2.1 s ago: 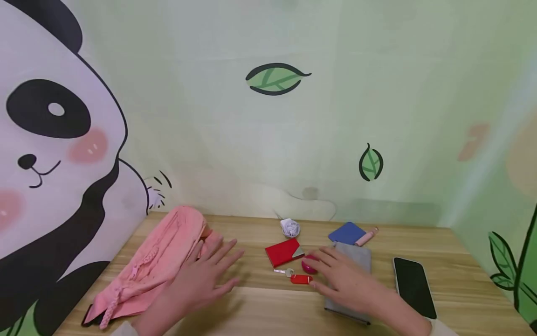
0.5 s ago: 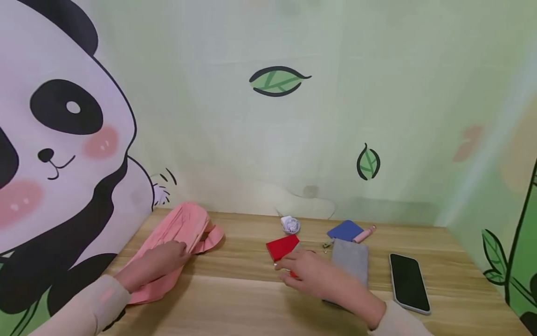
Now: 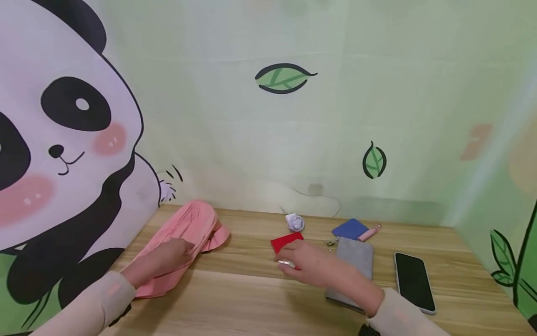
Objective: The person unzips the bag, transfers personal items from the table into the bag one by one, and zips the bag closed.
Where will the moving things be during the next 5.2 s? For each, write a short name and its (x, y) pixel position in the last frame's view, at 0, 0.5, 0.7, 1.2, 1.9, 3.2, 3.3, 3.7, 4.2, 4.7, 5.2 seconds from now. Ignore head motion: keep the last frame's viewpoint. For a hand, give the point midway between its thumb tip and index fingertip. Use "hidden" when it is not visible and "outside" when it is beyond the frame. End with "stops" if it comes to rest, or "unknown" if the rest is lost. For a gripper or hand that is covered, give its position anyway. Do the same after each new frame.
pink waist bag: (175, 248) (182, 243) (196, 243) (206, 250) (214, 251) (205, 268) stops
left hand: (198, 248) (197, 250) (196, 252) (197, 256) (207, 234) (209, 256) (210, 256) (217, 242) (224, 244) (221, 246) (220, 242)
right hand: (274, 259) (271, 261) (265, 259) (246, 247) (245, 236) (241, 238) (240, 239) (229, 236) (222, 236) (224, 243) (227, 234)

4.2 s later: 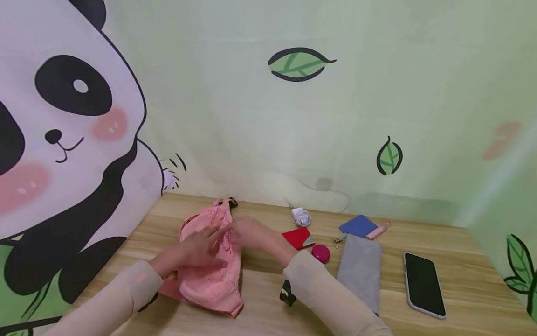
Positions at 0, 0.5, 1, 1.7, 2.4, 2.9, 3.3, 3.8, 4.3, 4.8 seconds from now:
left hand: (228, 238) (225, 240) (225, 235) (227, 230) (228, 231) (227, 231) (227, 232) (228, 253) stops
right hand: (227, 229) (228, 237) (231, 227) (245, 225) (247, 251) (247, 271) (245, 257) (241, 252) (250, 261) (250, 275)

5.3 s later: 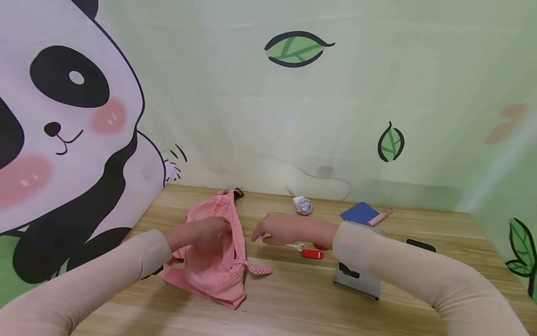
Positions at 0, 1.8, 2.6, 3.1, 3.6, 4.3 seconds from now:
left hand: (229, 234) (221, 221) (219, 209) (220, 217) (217, 214) (218, 208)
right hand: (255, 236) (239, 242) (235, 233) (236, 239) (235, 240) (246, 232)

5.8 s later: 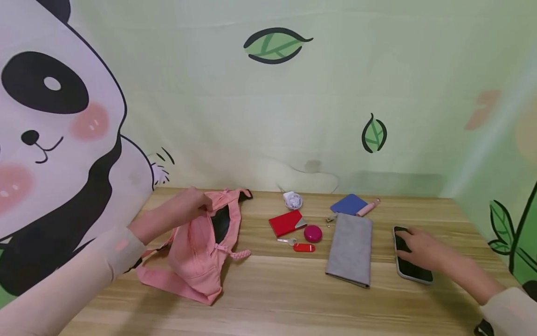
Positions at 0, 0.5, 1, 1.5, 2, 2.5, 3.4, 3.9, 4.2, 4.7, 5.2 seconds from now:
smartphone in a pale case: (412, 254) (412, 254) (412, 254) (412, 255) (412, 251) (408, 251) (372, 241) (328, 242) (296, 241) (262, 238) (243, 230)
right hand: (383, 237) (387, 241) (387, 241) (394, 238) (396, 235) (395, 229) (359, 219) (321, 219) (294, 219) (264, 218) (250, 211)

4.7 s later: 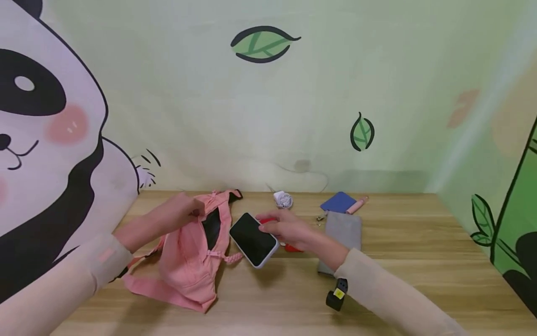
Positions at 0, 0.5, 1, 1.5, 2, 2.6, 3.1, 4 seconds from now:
pink waist bag: (193, 252) (196, 252) (198, 252) (199, 253) (205, 253) (204, 252) stops
smartphone in a pale case: (253, 240) (234, 232) (222, 229) (225, 229) (223, 232) (220, 236) hidden hidden
left hand: (203, 215) (207, 214) (210, 212) (211, 214) (214, 215) (214, 214) (210, 213) (208, 215)
right hand: (255, 219) (241, 212) (228, 209) (228, 210) (224, 218) (222, 225) (229, 216) (335, 230)

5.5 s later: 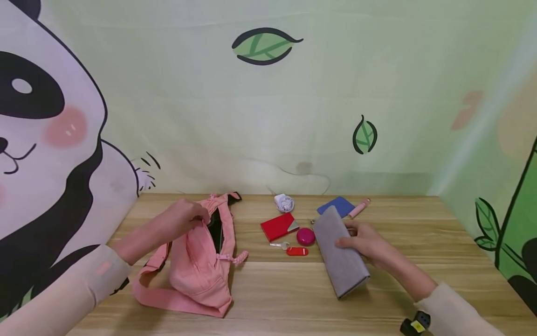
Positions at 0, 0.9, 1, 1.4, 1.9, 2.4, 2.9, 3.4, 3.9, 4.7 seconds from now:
pink waist bag: (201, 255) (201, 256) (201, 257) (200, 256) (199, 257) (199, 256) (192, 255) (190, 256) (188, 256) (185, 258)
long gray wallet: (340, 252) (289, 244) (283, 243) (260, 233) (238, 233) (226, 226) (226, 230) (223, 228) (223, 229) (220, 232)
left hand: (208, 218) (207, 220) (207, 219) (207, 218) (209, 215) (216, 214) (212, 215) (213, 230) (215, 221) (213, 225)
right hand: (329, 228) (291, 221) (286, 223) (268, 217) (245, 211) (227, 203) (229, 218) (226, 217) (224, 220) (222, 221)

